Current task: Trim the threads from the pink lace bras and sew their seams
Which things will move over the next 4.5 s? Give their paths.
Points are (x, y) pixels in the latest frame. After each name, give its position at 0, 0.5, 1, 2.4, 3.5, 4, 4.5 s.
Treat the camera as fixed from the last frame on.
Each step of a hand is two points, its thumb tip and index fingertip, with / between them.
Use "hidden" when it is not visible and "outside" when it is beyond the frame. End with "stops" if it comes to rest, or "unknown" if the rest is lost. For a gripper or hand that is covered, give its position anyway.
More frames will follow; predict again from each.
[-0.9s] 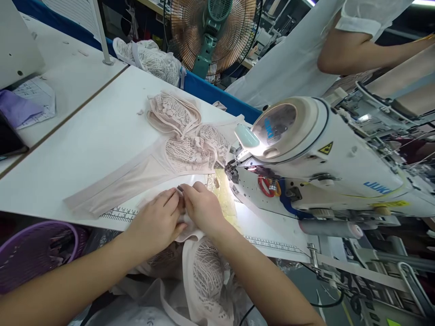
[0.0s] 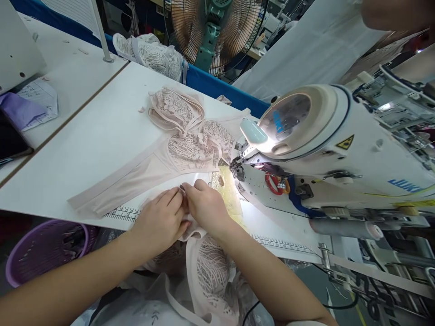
pink lace bra: (204, 258) (208, 258) (209, 258) (205, 262) (211, 261) (212, 264) (211, 260)
small metal thread cutter: hidden hidden hidden (183, 191) (208, 202) (203, 199) (207, 204)
left hand: (188, 218)/(188, 200) (188, 217)/(188, 198) (188, 218)/(188, 199) (184, 229)/(190, 201) (184, 225)/(190, 201) (203, 240)/(204, 207) (197, 242)/(203, 209)
right hand: (186, 194)/(182, 189) (204, 205)/(197, 202) (196, 200)/(190, 195) (193, 197)/(185, 195) (217, 207)/(210, 209) (211, 204)/(206, 206) (216, 209)/(210, 210)

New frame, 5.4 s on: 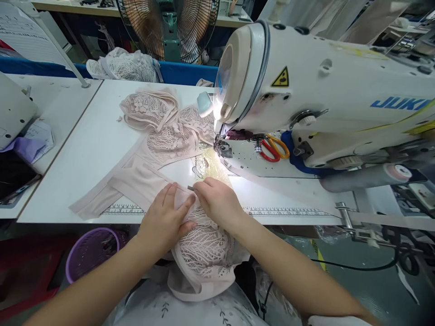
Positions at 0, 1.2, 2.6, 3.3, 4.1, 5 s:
pink lace bra: (200, 240) (205, 241) (207, 239) (186, 219) (195, 227) (164, 210)
small metal thread cutter: (191, 188) (198, 192) (209, 197) (208, 195) (190, 185) (202, 192)
left hand: (191, 220)/(192, 195) (197, 222)/(197, 199) (196, 221)/(197, 201) (169, 196)/(180, 188) (192, 216)/(194, 194) (209, 228)/(204, 203)
right hand: (200, 191)/(196, 196) (205, 195)/(202, 200) (219, 205)/(212, 205) (215, 198)/(211, 204) (200, 192)/(196, 194) (208, 195)/(203, 196)

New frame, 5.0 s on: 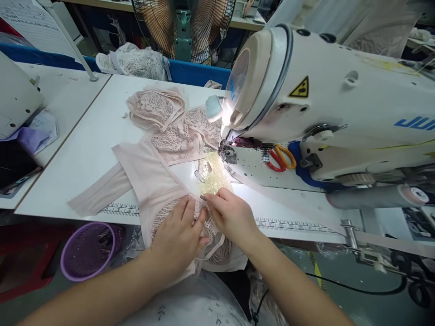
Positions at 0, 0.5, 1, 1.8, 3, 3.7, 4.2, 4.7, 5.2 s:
pink lace bra: (163, 213) (165, 216) (163, 216) (168, 214) (177, 213) (177, 213) (168, 219) (158, 223) (169, 214)
small metal thread cutter: (203, 197) (202, 200) (217, 208) (227, 211) (228, 209) (241, 216) hidden hidden hidden
left hand: (208, 235)/(205, 209) (209, 240)/(206, 210) (207, 242)/(206, 212) (210, 244)/(214, 212) (229, 246)/(226, 214) (220, 250)/(228, 216) (217, 252)/(218, 224) (207, 251)/(212, 227) (204, 268)/(214, 242)
right hand: (210, 201)/(204, 201) (211, 203)/(203, 201) (228, 213)/(221, 214) (240, 216)/(231, 218) (238, 212)/(225, 209) (254, 224)/(246, 226) (221, 212)/(221, 217) (220, 200)/(218, 201) (227, 183)/(228, 188)

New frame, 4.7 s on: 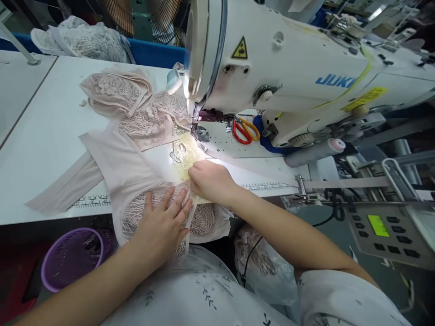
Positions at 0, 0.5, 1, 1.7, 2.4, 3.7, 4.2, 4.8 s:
pink lace bra: (137, 208) (147, 198) (172, 209) (177, 211) (180, 210) (180, 211) (188, 221) (167, 212)
pink elastic strip: hidden hidden hidden hidden hidden hidden (214, 160) (251, 256)
left hand: (188, 223)/(191, 203) (187, 238)/(194, 215) (168, 189)/(173, 180) (173, 195)/(177, 181) (174, 194)/(178, 179) (173, 195)/(177, 180) (181, 204)/(184, 187) (171, 171)/(169, 157)
right hand: (195, 176)/(194, 179) (199, 160)/(201, 165) (185, 180)/(183, 185) (184, 174)/(187, 179) (196, 169)/(186, 165) (185, 174)/(187, 179) (229, 159)/(223, 163) (268, 264)/(272, 273)

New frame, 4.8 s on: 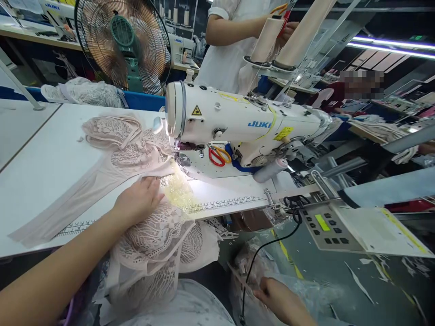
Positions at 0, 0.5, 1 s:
left hand: (159, 193)/(158, 181) (161, 183)/(160, 170) (163, 186)/(167, 170)
right hand: (260, 286)/(265, 296) (224, 174)/(219, 165) (172, 254)/(166, 243)

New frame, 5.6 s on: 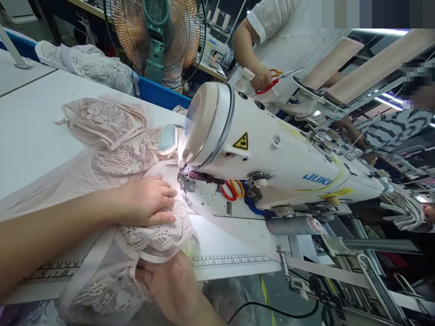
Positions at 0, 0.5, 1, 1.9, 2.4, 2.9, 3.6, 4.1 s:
pink lace bra: (155, 234) (158, 222) (157, 217) (155, 202) (151, 190) (133, 210) (130, 208) (133, 204)
left hand: (176, 219)/(174, 206) (173, 207)/(173, 199) (173, 204)/(177, 190) (171, 189)/(175, 178) (153, 204)/(170, 193) (158, 224)/(157, 221) (170, 215)/(172, 218) (169, 220)/(177, 221)
right hand: (176, 268)/(148, 232) (170, 252)/(151, 212) (167, 246)/(154, 209) (152, 223)/(150, 193) (131, 224)/(133, 214) (187, 220)/(183, 207) (185, 211)/(182, 217) (182, 213)/(180, 218)

